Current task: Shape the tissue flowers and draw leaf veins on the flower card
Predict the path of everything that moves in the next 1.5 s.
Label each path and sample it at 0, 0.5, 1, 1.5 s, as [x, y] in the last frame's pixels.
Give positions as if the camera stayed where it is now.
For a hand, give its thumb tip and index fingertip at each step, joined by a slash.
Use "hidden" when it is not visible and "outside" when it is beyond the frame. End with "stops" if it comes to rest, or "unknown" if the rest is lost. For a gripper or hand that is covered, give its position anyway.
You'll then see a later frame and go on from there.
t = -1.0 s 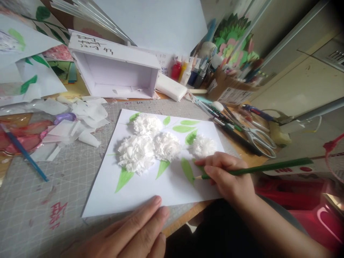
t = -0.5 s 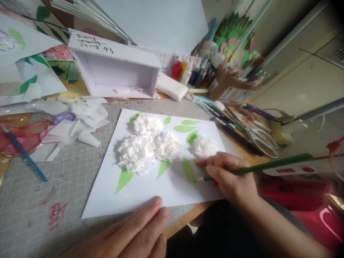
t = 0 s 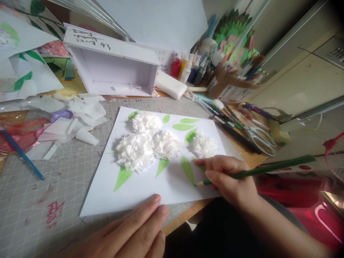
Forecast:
right hand: [208, 171]/[223, 187] [206, 170]/[220, 186] [206, 162]/[218, 178] [206, 159]/[216, 175]

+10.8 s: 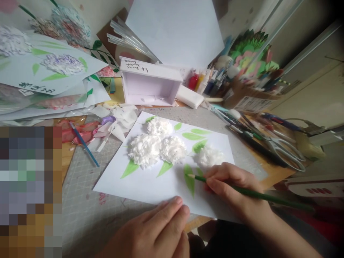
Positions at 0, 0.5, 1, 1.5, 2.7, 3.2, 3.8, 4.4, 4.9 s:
green colored pencil: [247, 191] [250, 187] [252, 186] [256, 191] [257, 193] [296, 192] [266, 202] [257, 193] [261, 193]
right hand: [211, 182]/[218, 193] [211, 182]/[222, 194] [211, 176]/[218, 190] [212, 175]/[219, 189] [215, 183]/[229, 199] [258, 174]/[255, 180] [216, 179]/[222, 186] [208, 172]/[213, 179] [213, 173]/[221, 183]

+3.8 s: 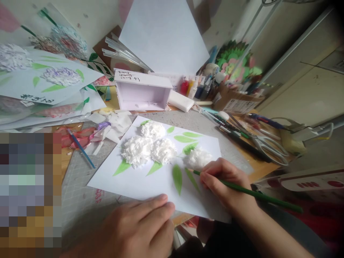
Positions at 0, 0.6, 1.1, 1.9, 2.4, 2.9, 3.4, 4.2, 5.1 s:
green colored pencil: [243, 190] [235, 183] [239, 183] [244, 184] [253, 178] [240, 181] [253, 191] [250, 185] [257, 192]
left hand: [168, 233]/[176, 224] [165, 222]/[172, 224] [165, 226]/[173, 223] [164, 229]/[174, 226] stops
right hand: [202, 174]/[208, 180] [195, 169]/[200, 174] [200, 169]/[207, 178] [205, 178]/[217, 191] [214, 174]/[225, 186] [202, 169]/[208, 178] [208, 174]/[216, 187] [213, 173]/[221, 185] [210, 175]/[219, 189]

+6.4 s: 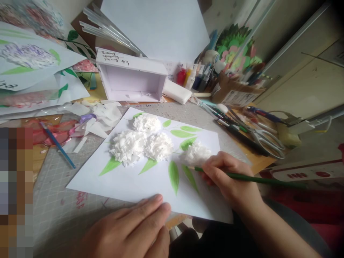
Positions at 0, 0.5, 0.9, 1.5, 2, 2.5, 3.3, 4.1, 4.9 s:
green colored pencil: [245, 178] [243, 179] [253, 186] [248, 180] [241, 177] [249, 171] [248, 177] [251, 175] [250, 173]
right hand: [207, 166]/[215, 178] [202, 166]/[207, 176] [205, 168]/[212, 181] [204, 165]/[209, 176] [200, 163]/[205, 174] [213, 168]/[226, 182] [206, 163]/[213, 177] [208, 165]/[216, 179] [209, 165]/[217, 177]

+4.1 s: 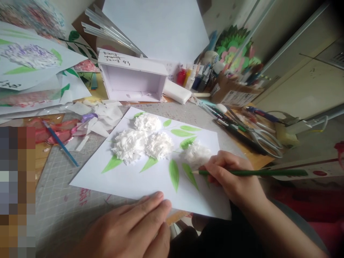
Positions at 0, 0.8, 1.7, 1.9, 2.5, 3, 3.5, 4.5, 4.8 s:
green colored pencil: [249, 173] [248, 171] [258, 180] [257, 176] [251, 184] [262, 185] [262, 182] [267, 189] [260, 180]
left hand: [159, 233]/[168, 227] [160, 233]/[171, 226] [161, 233]/[170, 227] [161, 235]/[171, 227] [160, 234]/[170, 229] [158, 232]/[170, 228] [160, 238]/[170, 229] [166, 244]/[178, 230] [168, 244]/[178, 229]
right hand: [207, 164]/[215, 177] [209, 163]/[216, 175] [209, 167]/[218, 181] [213, 173]/[227, 189] [204, 169]/[210, 175] [210, 170]/[218, 183] [219, 182]/[233, 196] [216, 180]/[229, 197] [211, 173]/[221, 185]

